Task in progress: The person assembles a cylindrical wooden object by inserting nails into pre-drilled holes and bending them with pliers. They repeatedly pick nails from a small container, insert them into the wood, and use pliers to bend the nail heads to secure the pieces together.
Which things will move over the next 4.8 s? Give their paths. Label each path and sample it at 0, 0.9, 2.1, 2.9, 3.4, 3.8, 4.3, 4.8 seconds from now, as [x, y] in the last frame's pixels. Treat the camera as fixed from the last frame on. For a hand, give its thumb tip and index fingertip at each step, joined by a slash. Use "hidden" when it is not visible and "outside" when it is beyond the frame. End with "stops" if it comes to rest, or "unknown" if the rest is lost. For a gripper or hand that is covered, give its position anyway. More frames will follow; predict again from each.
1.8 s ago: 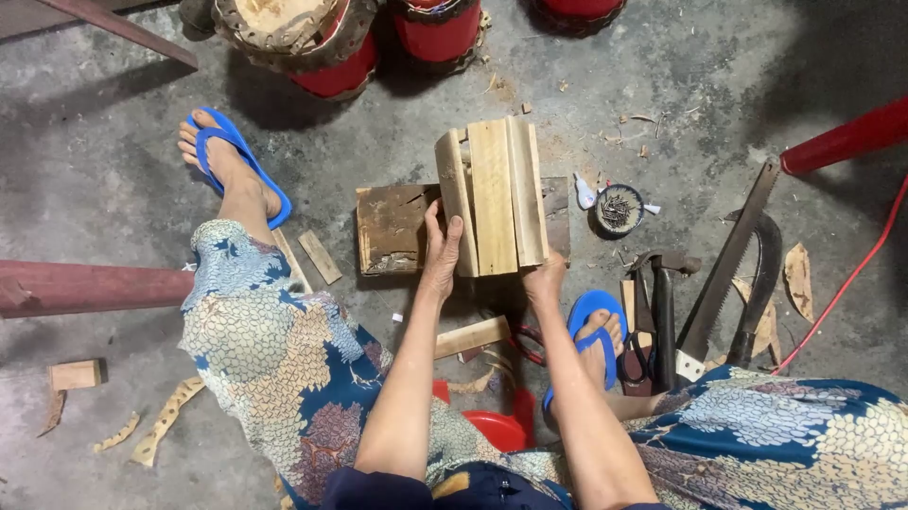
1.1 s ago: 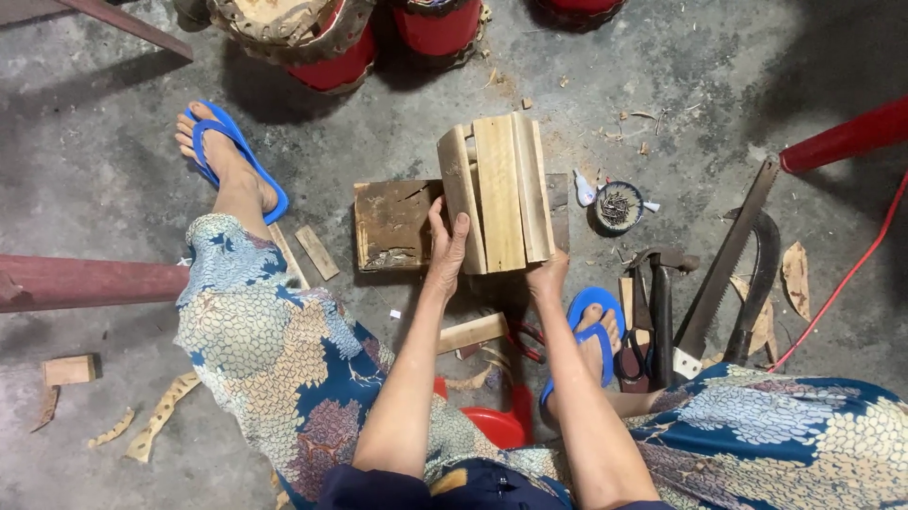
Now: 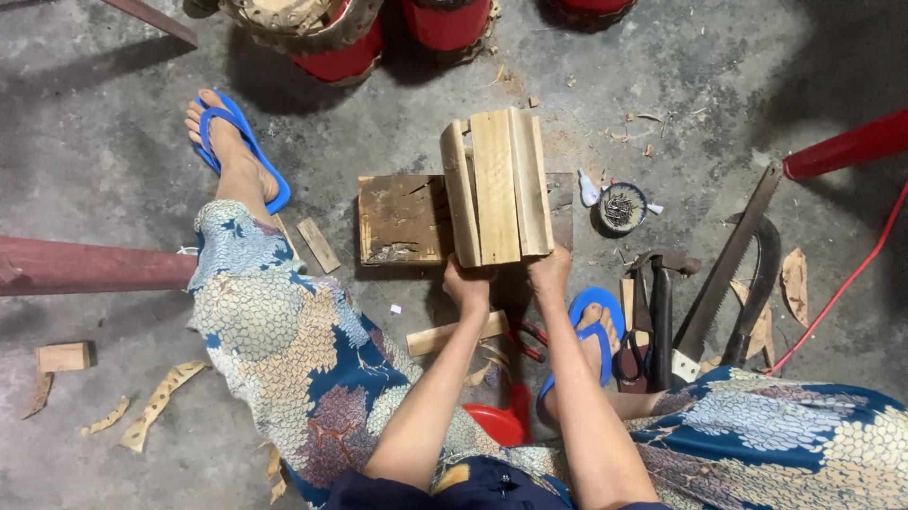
left hand: [498, 267]/[475, 259] [505, 266]/[479, 256] [500, 271]/[477, 258] [513, 267]/[509, 275] [511, 272]/[507, 264] [512, 267]/[506, 264] [519, 269]/[522, 269] [520, 267]/[520, 265]
right hand: [523, 251]/[528, 245] [539, 262]/[536, 247] [542, 260]/[536, 242] [536, 250]/[533, 242] [538, 248]/[536, 243] [540, 251]/[537, 243] [562, 258]/[553, 247] [638, 220]/[640, 217]

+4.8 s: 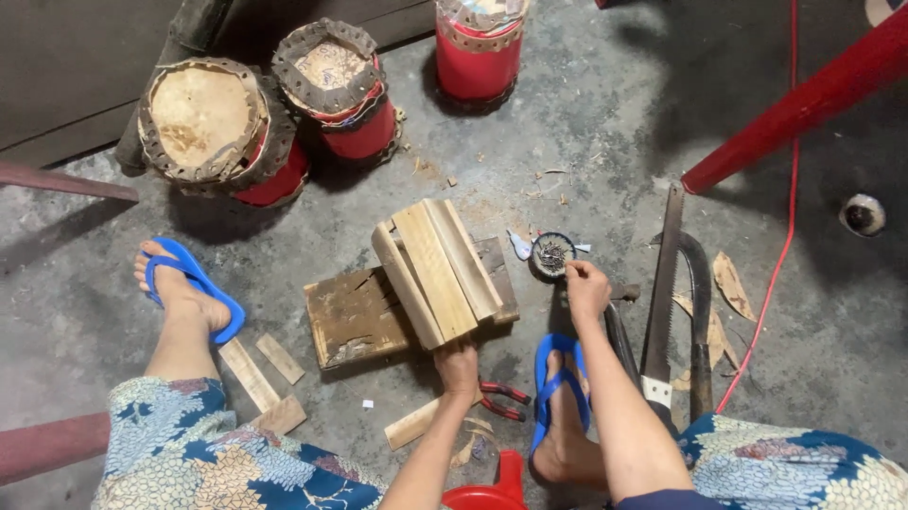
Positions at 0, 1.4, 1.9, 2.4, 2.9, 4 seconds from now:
right hand: [569, 268]/[570, 265] [548, 245]/[552, 244] [548, 235]/[549, 231] [526, 306]/[529, 298] [471, 338]/[468, 337] [470, 335]/[471, 346]

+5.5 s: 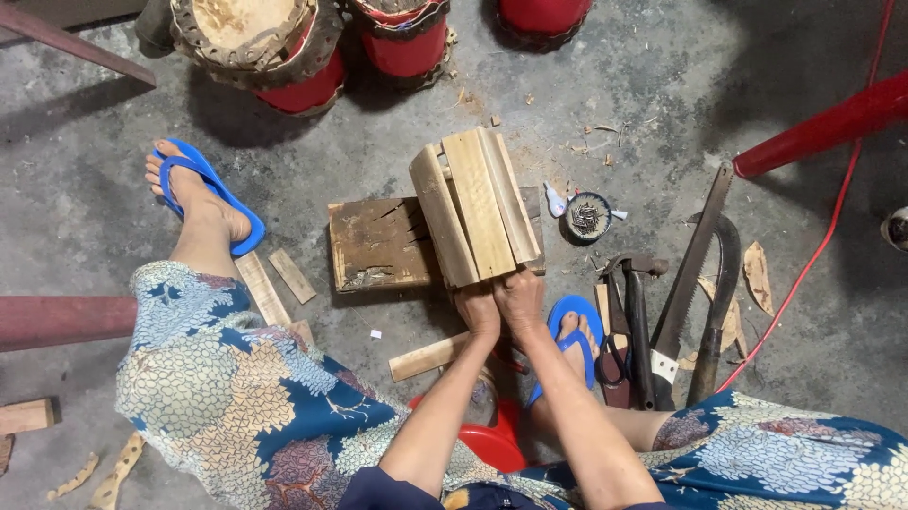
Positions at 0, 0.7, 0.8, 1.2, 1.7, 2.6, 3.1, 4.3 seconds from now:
red-handled pliers: [516, 360] [516, 360] [516, 360] [500, 355] [544, 300] [524, 301] [523, 333] [514, 361]
right hand: [500, 272]/[501, 282] [525, 312]/[524, 303] [506, 347]/[516, 331] [505, 368]/[515, 343] [543, 335]/[553, 298] [520, 322]/[529, 294] [515, 354]/[534, 344] [507, 286]/[511, 289]

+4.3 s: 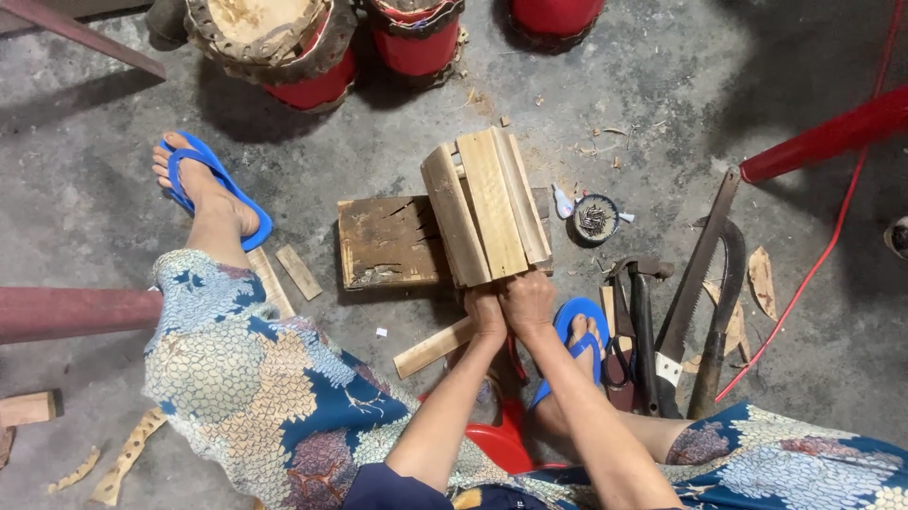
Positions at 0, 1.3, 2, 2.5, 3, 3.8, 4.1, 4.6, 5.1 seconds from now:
red-handled pliers: [515, 361] [515, 361] [515, 361] [511, 351] [537, 306] [528, 291] stops
right hand: [509, 285]/[513, 288] [505, 275]/[507, 281] [508, 280]/[509, 274] [512, 364]/[526, 318] [538, 332]/[550, 286] [526, 301]/[535, 283] [528, 305]/[537, 281] [526, 308]/[534, 291] [524, 302]/[534, 289]

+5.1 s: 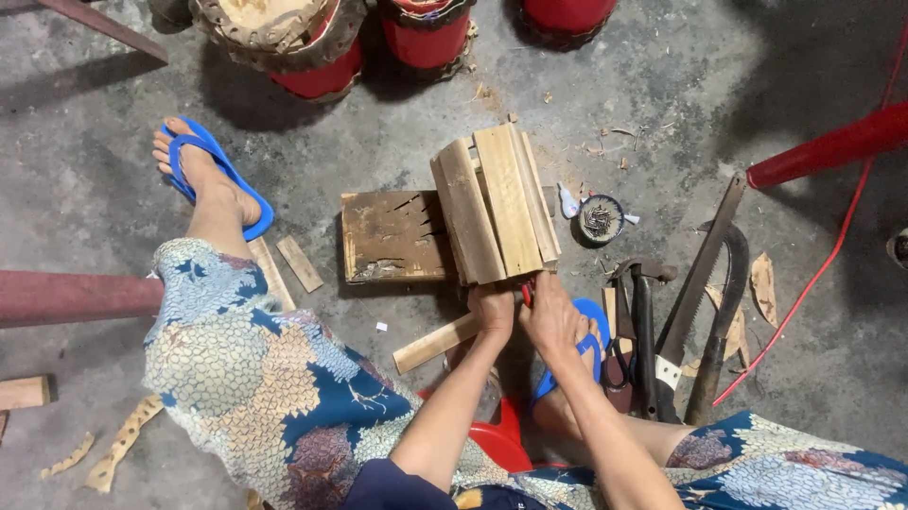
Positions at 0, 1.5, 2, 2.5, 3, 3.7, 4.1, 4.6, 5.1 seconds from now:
wooden slat cylinder: [495, 203] [502, 194] [501, 196] [504, 193] [504, 193] [505, 194] [508, 193] [498, 196] [498, 183]
red-handled pliers: [526, 293] [521, 287] [518, 289] [517, 283] [515, 287] [511, 289] [514, 283] [502, 327] [518, 344]
left hand: [503, 278]/[501, 288] [491, 266]/[472, 212] [486, 267]/[483, 211] [484, 269]/[481, 210] [485, 269]/[481, 210] [486, 272]/[484, 213] [487, 271]/[485, 212] [482, 265]/[462, 210] [482, 250]/[452, 192]
right hand: [528, 302]/[539, 289] [522, 298]/[533, 287] [520, 302]/[532, 286] [520, 290]/[533, 282] [520, 293]/[531, 285] [511, 298]/[526, 285] [516, 288]/[527, 287] [515, 344]/[523, 333] [513, 259]/[514, 259]

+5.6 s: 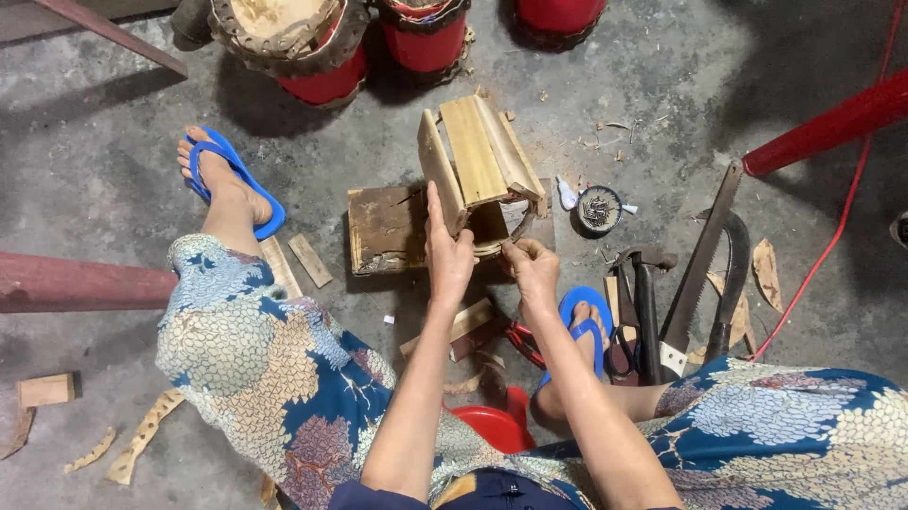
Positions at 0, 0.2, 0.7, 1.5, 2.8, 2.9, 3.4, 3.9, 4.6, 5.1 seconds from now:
wooden slat cylinder: [481, 170] [479, 167] [485, 174] [503, 196] [458, 280] [447, 281] [453, 264] [492, 188] [486, 189] [480, 196]
left hand: [462, 233]/[431, 182] [460, 234]/[426, 185] [467, 235]/[434, 179] [493, 260]/[449, 247] [420, 273]/[437, 226] [406, 275]/[429, 227] [428, 215]/[446, 177] [434, 253]/[432, 240] [469, 271]/[463, 261] [473, 274]/[463, 266]
right hand: [509, 246]/[511, 246] [507, 245]/[509, 244] [508, 244]/[510, 250] [514, 272]/[511, 272] [548, 239]/[525, 234] [525, 257]/[515, 240] [510, 272]/[513, 237] [517, 241]/[528, 237] [523, 253]/[527, 245] [522, 261]/[521, 251]

